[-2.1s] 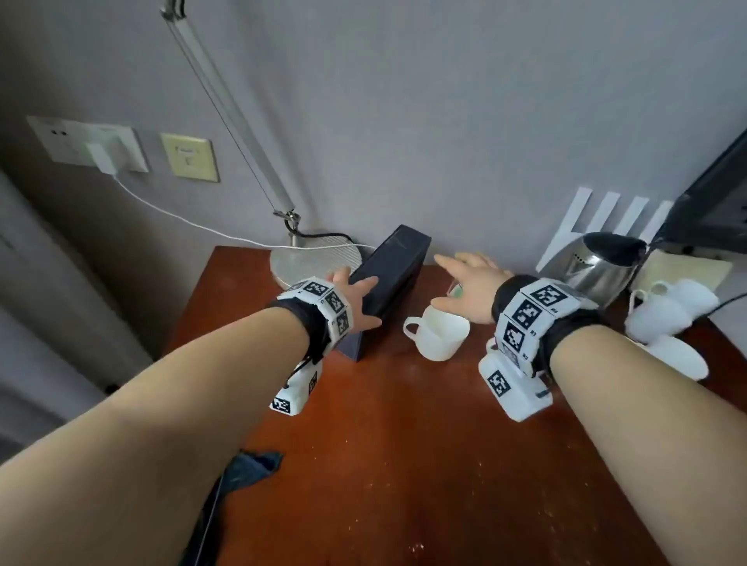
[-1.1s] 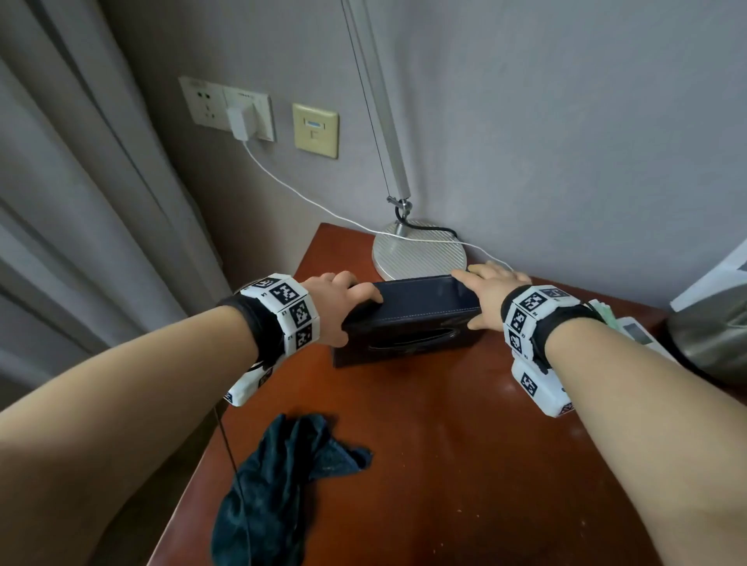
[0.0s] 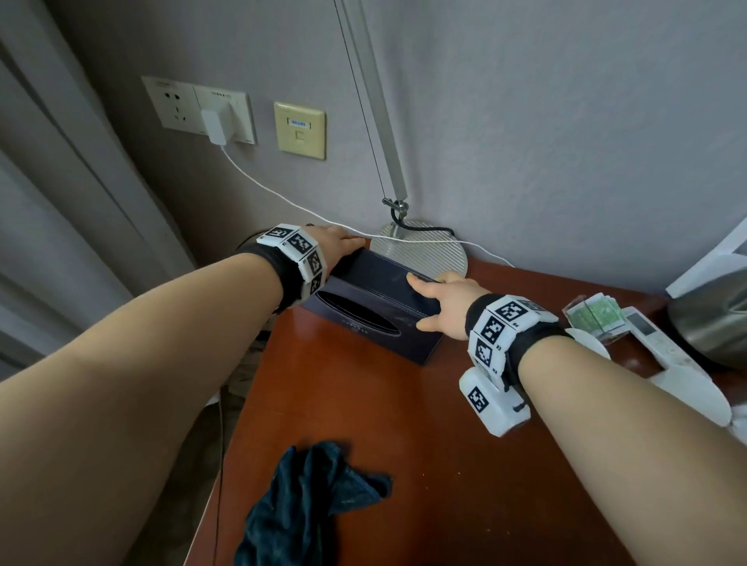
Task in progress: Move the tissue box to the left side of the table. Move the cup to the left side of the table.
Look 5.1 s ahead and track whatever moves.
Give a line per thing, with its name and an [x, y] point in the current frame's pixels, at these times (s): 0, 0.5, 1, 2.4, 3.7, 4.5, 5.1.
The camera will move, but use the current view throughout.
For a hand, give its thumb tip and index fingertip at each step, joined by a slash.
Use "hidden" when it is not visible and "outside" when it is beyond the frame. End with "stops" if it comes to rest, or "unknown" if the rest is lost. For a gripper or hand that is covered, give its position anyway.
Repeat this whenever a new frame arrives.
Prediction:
dark tissue box: [373, 303] [357, 276] [354, 274] [347, 262] stops
white cup: [588, 343] [588, 343] [588, 343] [608, 386] [375, 396] [306, 328] [309, 322]
white cup: [696, 394] [696, 394] [696, 394] [723, 412] [476, 413] [354, 342] [354, 333]
left hand: [319, 276]/[362, 235] [303, 256]/[345, 210] [314, 264]/[344, 211] [585, 394]/[610, 350] [376, 421]/[377, 334] [286, 340]/[324, 286] [285, 342]/[313, 281]
right hand: [415, 321]/[407, 272] [386, 293]/[383, 252] [386, 293]/[384, 252] [673, 426]/[675, 354] [470, 433]/[450, 356] [348, 360]/[356, 301] [350, 353]/[354, 304]

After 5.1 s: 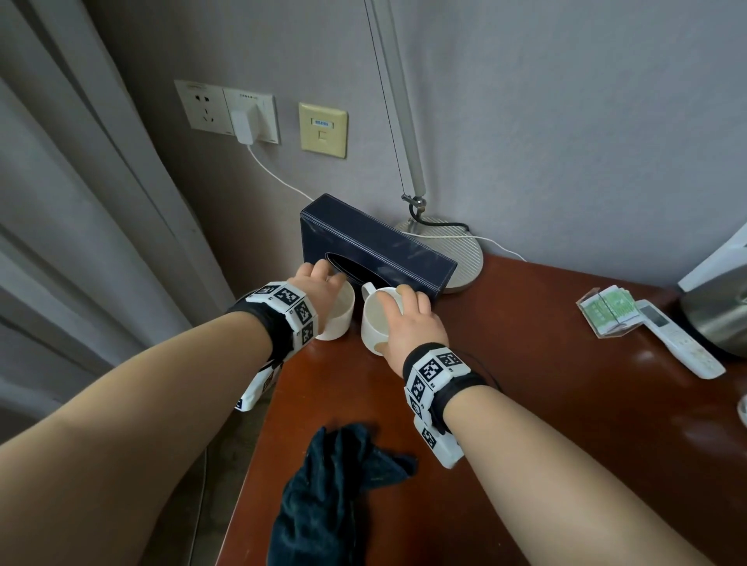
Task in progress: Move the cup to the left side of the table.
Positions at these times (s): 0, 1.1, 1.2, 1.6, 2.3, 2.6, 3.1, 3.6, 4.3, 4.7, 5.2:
white cup: outside outside outside outside outside outside outside outside [500, 421] [318, 415] [331, 390]
white cup: outside outside outside outside outside outside outside outside [593, 431] [433, 430] [392, 395]
left hand: [314, 330]/[338, 273] [496, 364]/[514, 280] [552, 379]/[575, 292] outside outside outside outside outside [502, 437]/[509, 341] [326, 432]/[331, 342] [326, 406]/[340, 337]
right hand: [376, 340]/[379, 293] [538, 375]/[552, 301] [594, 386]/[614, 311] outside outside outside outside outside [588, 457]/[575, 369] [431, 460]/[420, 376] [394, 421]/[393, 360]

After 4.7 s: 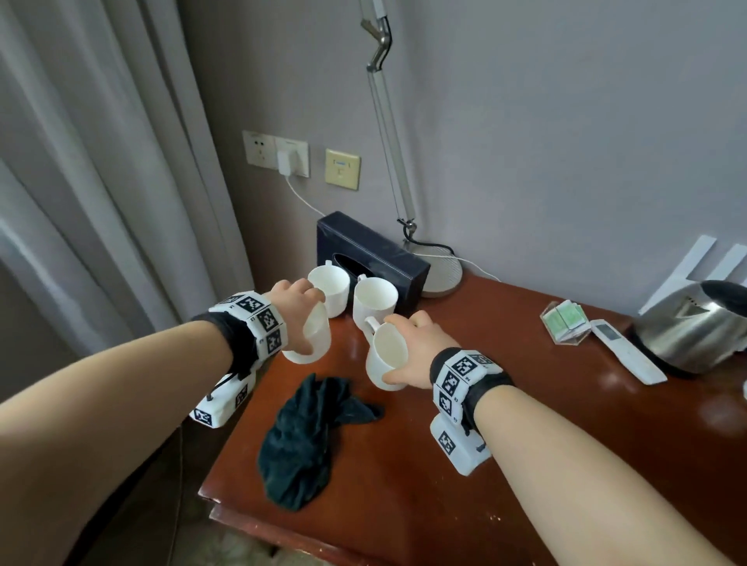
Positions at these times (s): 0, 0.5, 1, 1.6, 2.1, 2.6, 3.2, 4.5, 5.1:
white cup: [308, 334] [322, 338] [327, 334] [318, 327] [310, 322] stops
white cup: [388, 356] [367, 345] [366, 338] [376, 334] stops
white cup: outside outside outside outside outside outside outside outside [580, 363]
white cup: outside outside outside outside outside outside outside outside [681, 372]
left hand: [313, 348]/[324, 293] [317, 349]/[334, 305] [313, 341]/[340, 302] [386, 321]/[398, 270] [556, 351]/[564, 293] outside outside outside [598, 386]/[584, 325]
right hand: [384, 377]/[385, 324] [365, 363]/[371, 323] [361, 353]/[371, 302] [414, 348]/[425, 290] [584, 384]/[599, 322] outside outside outside [692, 393]/[670, 334]

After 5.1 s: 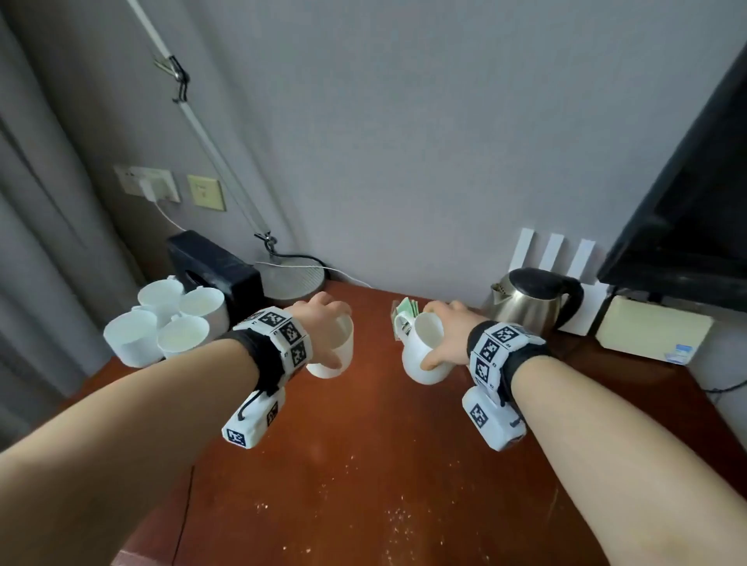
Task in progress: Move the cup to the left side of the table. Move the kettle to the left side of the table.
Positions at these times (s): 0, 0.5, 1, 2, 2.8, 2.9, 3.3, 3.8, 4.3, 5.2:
white cup: [333, 347] [320, 306] [334, 287] hidden [336, 277] stops
white cup: [426, 348] [375, 298] [365, 284] [375, 285] stops
steel electric kettle: [531, 303] [531, 303] [531, 303] [531, 303] [531, 303] [531, 303] [527, 312] [549, 327] [580, 316] [367, 262]
left hand: [340, 365]/[347, 312] [324, 319]/[327, 280] [335, 289]/[341, 266] [381, 288]/[383, 246] [508, 319]/[509, 268] [510, 314]/[507, 263] [521, 314]/[509, 268] [543, 332]/[529, 296] [573, 320]/[557, 277] [349, 262]/[335, 229]
right hand: [421, 365]/[425, 314] [369, 312]/[379, 275] [356, 292]/[371, 271] [415, 270]/[426, 247] [574, 304]/[573, 270] [574, 303]/[569, 269] [569, 298]/[566, 285] [596, 321]/[597, 309] [640, 310]/[637, 289] [412, 239]/[418, 224]

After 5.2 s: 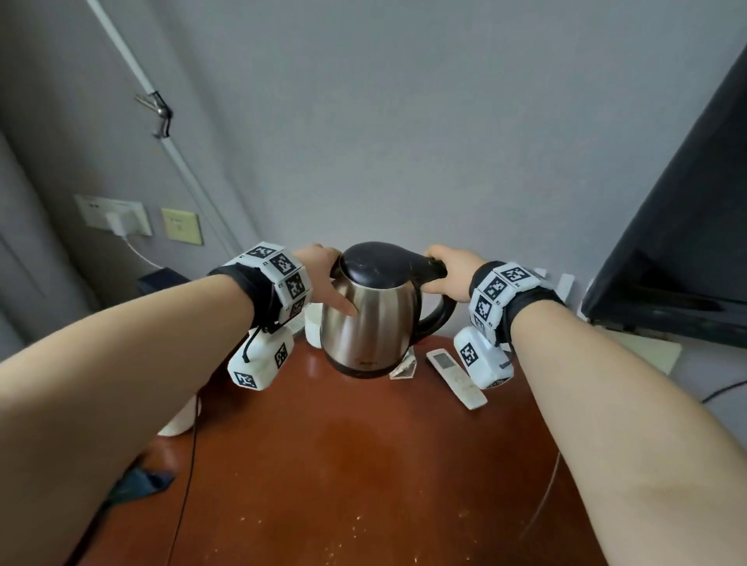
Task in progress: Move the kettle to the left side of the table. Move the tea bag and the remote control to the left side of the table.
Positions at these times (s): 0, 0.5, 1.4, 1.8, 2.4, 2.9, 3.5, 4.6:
steel electric kettle: [372, 310] [283, 336] [292, 344] stops
clear holder of green tea bags: [404, 366] [404, 366] [404, 366] [404, 366] [404, 351] [414, 379] [329, 427] [242, 418]
white remote control: [456, 378] [456, 378] [456, 378] [456, 378] [445, 372] [449, 379] [393, 418] [281, 417]
left hand: [358, 313]/[339, 277] [263, 340]/[261, 292] [271, 348]/[267, 297] [358, 348]/[365, 298] [412, 375]/[411, 336] [415, 386]/[421, 357] [323, 439]/[344, 391] [230, 424]/[233, 382]
right hand: [420, 288]/[423, 271] [323, 322]/[327, 307] [327, 333]/[334, 313] [421, 366]/[428, 346] [459, 396]/[466, 360] [461, 402]/[476, 390] [397, 445]/[415, 435] [277, 435]/[298, 405]

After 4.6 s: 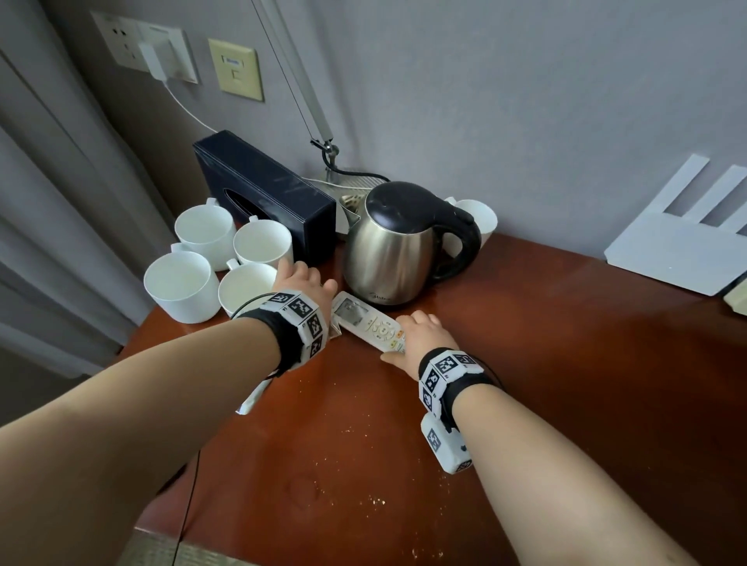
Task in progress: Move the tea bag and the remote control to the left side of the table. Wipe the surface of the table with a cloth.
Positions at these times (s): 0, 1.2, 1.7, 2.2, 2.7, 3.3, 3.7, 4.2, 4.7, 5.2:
clear holder of green tea bags: [331, 323] [322, 307] [314, 306] stops
white remote control: [371, 324] [384, 323] [399, 324] stops
dark teal cloth: [218, 381] [218, 381] [218, 381] [199, 404] [249, 398] [212, 399] [237, 392] [264, 452] [317, 468] [345, 376]
left hand: [327, 333]/[325, 285] [310, 325]/[321, 273] [143, 406]/[144, 358] [84, 409]/[107, 365] [151, 417]/[149, 363] [132, 470]/[120, 368] [132, 470]/[121, 366] [157, 468]/[147, 374] [218, 492]/[201, 384] [232, 494]/[211, 380]
right hand: [379, 350]/[398, 317] [395, 340]/[391, 307] [273, 400]/[273, 371] [107, 450]/[132, 379] [206, 400]/[220, 347] [158, 446]/[145, 415] [175, 416]/[175, 385] [212, 469]/[208, 435] [287, 497]/[280, 467] [304, 420]/[310, 385]

